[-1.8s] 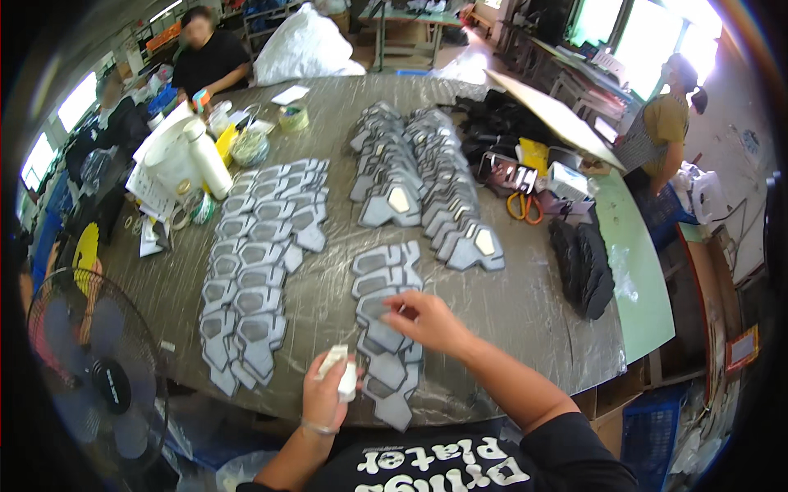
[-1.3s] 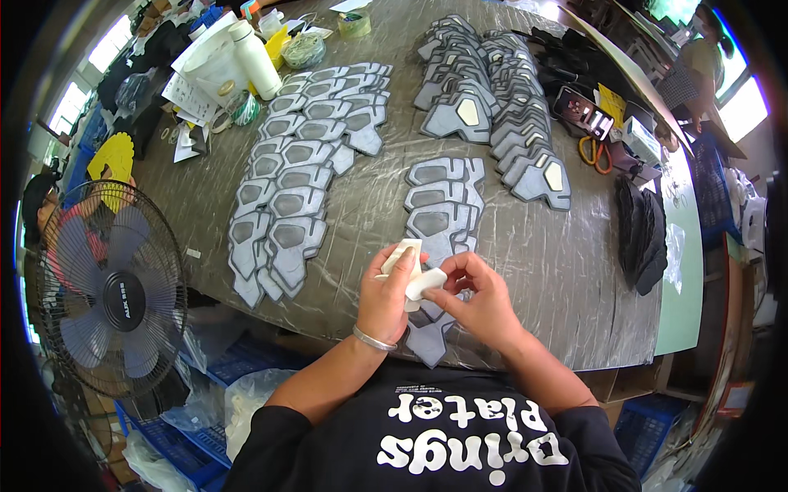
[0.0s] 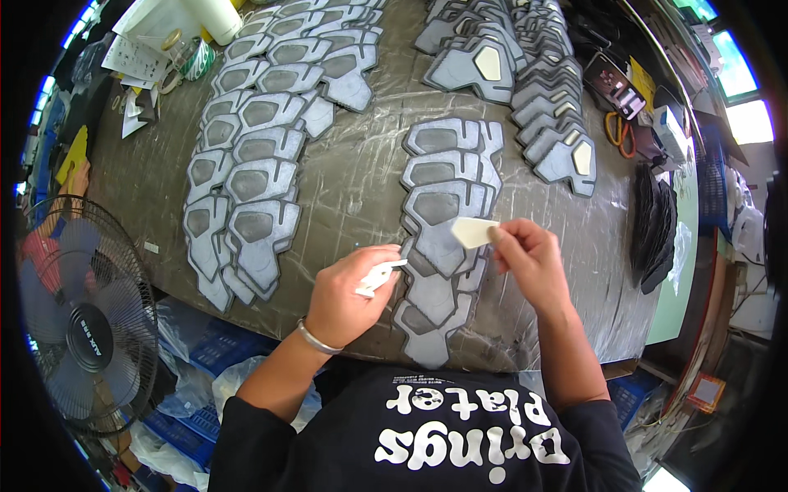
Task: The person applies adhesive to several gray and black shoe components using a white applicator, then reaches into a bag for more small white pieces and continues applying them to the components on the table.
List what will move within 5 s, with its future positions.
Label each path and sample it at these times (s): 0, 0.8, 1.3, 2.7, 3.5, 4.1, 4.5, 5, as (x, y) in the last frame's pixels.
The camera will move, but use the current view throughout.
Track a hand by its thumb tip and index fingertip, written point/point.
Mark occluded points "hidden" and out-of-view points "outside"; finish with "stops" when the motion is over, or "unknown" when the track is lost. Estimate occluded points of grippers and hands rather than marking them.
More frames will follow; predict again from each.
bunch of small white pads: (378, 277) (423, 259) (427, 252) (404, 222) (384, 214) (395, 250) (386, 245) (381, 259)
gray and black shoe component: (441, 218) (441, 218) (441, 218) (441, 218) (466, 250) (452, 318) (524, 189) (570, 165)
white pentagonal pad: (474, 231) (447, 223) (446, 221) (430, 216) hidden hidden (529, 179) (584, 161)
left hand: (396, 278)/(399, 259) (405, 274)/(419, 249) (409, 264)/(418, 251) (391, 232)/(405, 207) (386, 219)/(401, 196) (408, 254)/(406, 240) (403, 250)/(398, 236) (400, 265)/(395, 248)
right hand: (494, 230)/(490, 239) (461, 211)/(466, 222) (461, 211)/(467, 223) (448, 220)/(456, 211) (480, 265)/(482, 244) (469, 342)/(455, 322) (533, 201)/(530, 199) (489, 115)/(504, 108)

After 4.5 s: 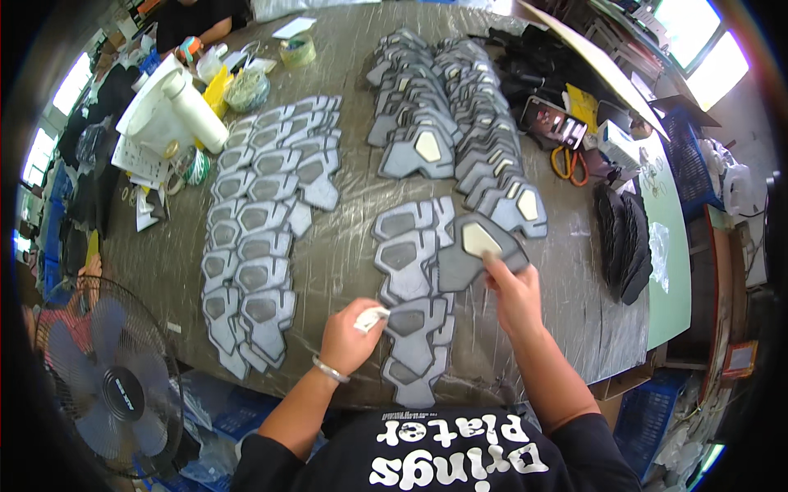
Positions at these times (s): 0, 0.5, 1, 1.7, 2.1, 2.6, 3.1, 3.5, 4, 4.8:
bunch of small white pads: (369, 319) (367, 330) (364, 333) (395, 349) (368, 356) (360, 354) (414, 361) (442, 363) (455, 377) hidden
gray and black shoe component: (477, 251) (516, 217) stops
gray and black shoe component: (414, 331) (414, 331) (414, 329) (446, 351) (426, 355) (472, 323) (483, 339) (481, 350) stops
white pentagonal pad: (480, 241) (529, 209) stops
white pentagonal pad: hidden hidden hidden hidden hidden hidden hidden (484, 342) (494, 367) (479, 340)
left hand: (384, 320)/(378, 309) (383, 333)/(377, 320) (382, 338)/(380, 321) (371, 360)/(400, 336) (383, 364)/(377, 349) (376, 356)/(368, 346) (430, 366)/(427, 332) (464, 368)/(464, 330) (462, 375)/(479, 369) (460, 380)/(466, 366)
right hand: (482, 261)/(482, 258) (441, 191)/(456, 178) (446, 331)/(438, 320) (487, 349)/(484, 340) (469, 368)/(458, 359) (512, 323)/(507, 306) (520, 322)/(524, 307) (488, 347)/(483, 338) (512, 355)/(500, 362) (494, 336)/(495, 342)

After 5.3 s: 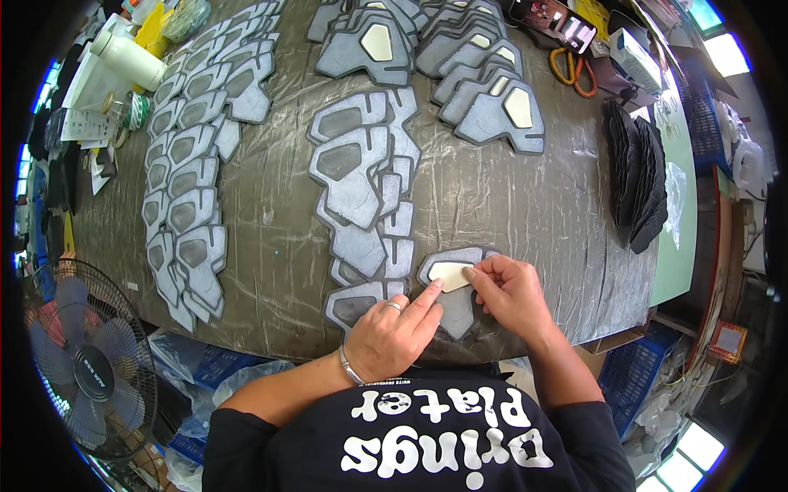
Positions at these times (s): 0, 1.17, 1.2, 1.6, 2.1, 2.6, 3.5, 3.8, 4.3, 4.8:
bunch of small white pads: hidden hidden hidden (410, 350) (296, 310) (328, 280) (290, 282) (361, 306) (384, 305) (385, 320)
gray and black shoe component: (454, 288) (454, 288) (454, 288) (481, 265) (508, 130) stops
gray and black shoe component: (353, 309) (353, 309) (353, 309) (353, 309) (353, 309) (362, 322) (445, 268) stops
white pentagonal pad: (448, 276) (448, 275) (448, 275) (483, 252) (525, 117) stops
left hand: (424, 322)/(428, 308) (418, 316)/(425, 304) (419, 316)/(426, 304) (423, 328)/(433, 315) (324, 309)/(316, 284) (333, 277)/(344, 256) (313, 269)/(312, 253) (366, 302)/(381, 259) (409, 307)/(411, 273) (400, 322)/(415, 318)
right hand: (469, 272)/(474, 278) (472, 276)/(488, 271) (472, 273)/(489, 264) (501, 253)/(501, 232) (437, 282)/(439, 248) (402, 297)/(409, 270) (493, 243)/(494, 229) (430, 303)/(428, 269) (435, 292)/(434, 282) (450, 302)/(443, 306)

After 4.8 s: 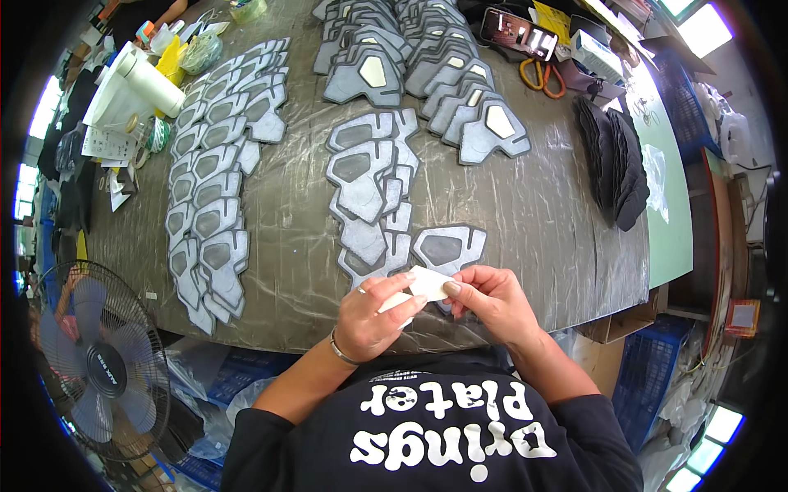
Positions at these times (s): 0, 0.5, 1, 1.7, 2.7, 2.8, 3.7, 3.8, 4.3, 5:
bunch of small white pads: (394, 303) (425, 310) (429, 313) hidden (385, 283) (379, 276) (558, 412) (579, 421) (343, 170) (311, 214)
gray and black shoe component: (447, 253) (447, 253) (447, 253) (447, 253) (503, 143) stops
gray and black shoe component: (358, 177) (358, 177) (358, 177) (358, 177) (358, 177) (358, 177) (358, 177) (358, 177) (358, 177) (355, 218)
white pentagonal pad: (430, 284) (446, 255) (446, 255) (442, 256) (514, 135) (517, 124) stops
left hand: (408, 307)/(420, 295) (419, 301)/(427, 280) (419, 305)/(427, 282) (416, 305)/(425, 284) (407, 281)/(406, 263) (414, 283)/(418, 261) (553, 441)/(540, 440) (566, 448)/(553, 446) (366, 174)/(378, 161) (322, 214)/(322, 196)
right hand: (451, 283)/(445, 290) (467, 250)/(466, 261) (461, 250)/(465, 261) (457, 251)/(467, 263) (519, 148)/(525, 135) (517, 123)/(527, 107) (585, 118)/(582, 110) (572, 120)/(567, 111) (429, 168)/(424, 145) (389, 194)/(389, 175)

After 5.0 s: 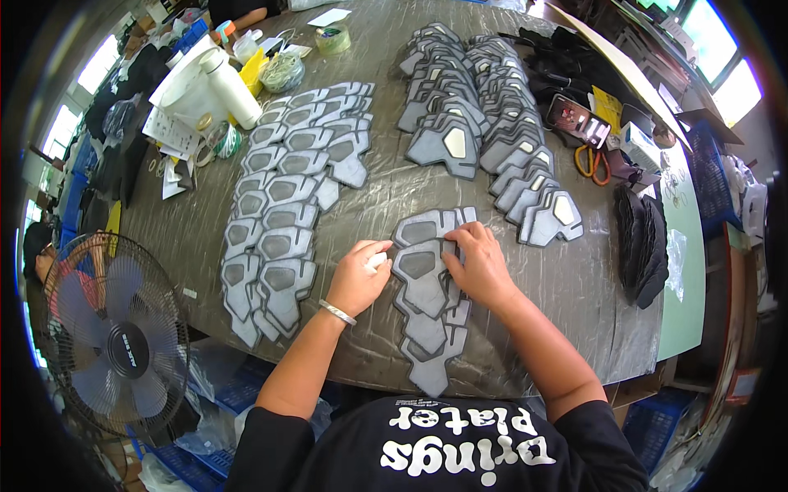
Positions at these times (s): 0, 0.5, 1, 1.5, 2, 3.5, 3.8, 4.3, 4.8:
bunch of small white pads: (376, 261) (377, 263) (393, 251) (372, 257) (385, 295) (447, 310) (474, 338) hidden hidden
gray and black shoe component: (422, 274) (424, 289) (409, 307) (453, 284) (427, 319) (512, 295) stops
white pentagonal pad: hidden hidden hidden hidden hidden (495, 305) (502, 314) (510, 295) (506, 292)
left hand: (387, 262)/(389, 246) (388, 262)/(392, 253) (415, 263)/(406, 262) (399, 257)/(397, 254) (405, 295)/(403, 296) (477, 313)/(475, 303) (497, 329)/(497, 324) (476, 333)/(487, 313) (478, 335)/(488, 317)
right hand: (450, 256)/(452, 239) (451, 297)/(443, 288) (437, 328)/(429, 322) (490, 269)/(485, 263) (460, 333)/(450, 322) (511, 311)/(501, 305) (507, 328)/(503, 322) (527, 295)/(526, 305) (522, 292)/(525, 303)

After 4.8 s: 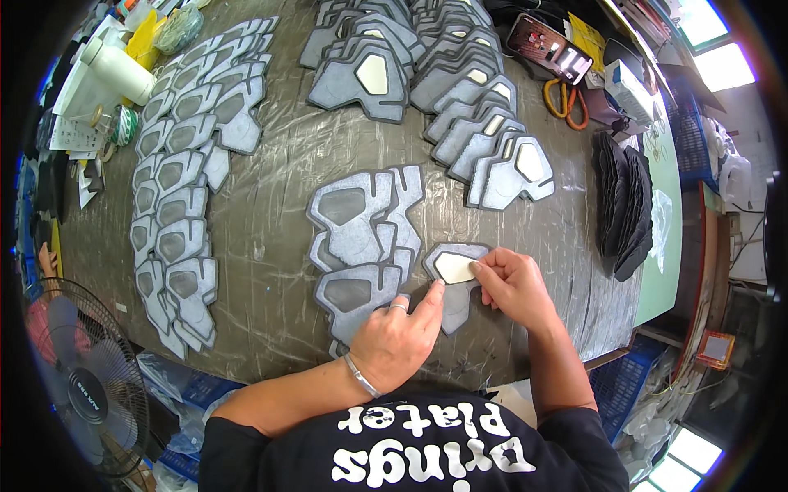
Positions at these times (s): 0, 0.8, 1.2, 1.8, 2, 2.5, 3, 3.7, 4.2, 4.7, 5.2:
bunch of small white pads: hidden hidden hidden (317, 264) (326, 264) (348, 293) (378, 331) (417, 330) hidden hidden hidden
gray and black shoe component: (456, 280) (456, 280) (454, 282) (522, 192) stops
gray and black shoe component: (348, 216) (348, 216) (348, 216) (348, 216) (348, 220) (487, 271) (473, 285) stops
white pentagonal pad: (454, 267) (451, 266) (451, 269) (537, 180) stops
white pentagonal pad: hidden hidden hidden hidden hidden hidden hidden (465, 300) (469, 276) (460, 274) (460, 275)
left hand: (420, 323)/(432, 300) (416, 330)/(431, 301) (419, 330)/(434, 304) (320, 258)/(320, 236) (323, 259)/(325, 239) (324, 258)/(324, 237) (404, 344)/(414, 273) (444, 315)/(454, 305) (426, 303)/(438, 281) (428, 305)/(438, 287) (425, 309)/(444, 285)
right hand: (475, 266)/(479, 278) (471, 268)/(485, 268) (467, 274)/(477, 249) (378, 188)/(382, 158) (381, 197)/(386, 188) (525, 263)/(526, 258) (422, 325)/(415, 306) (485, 304)/(480, 300) (485, 283)/(482, 294) (477, 279)/(475, 290) (472, 281)/(475, 292)

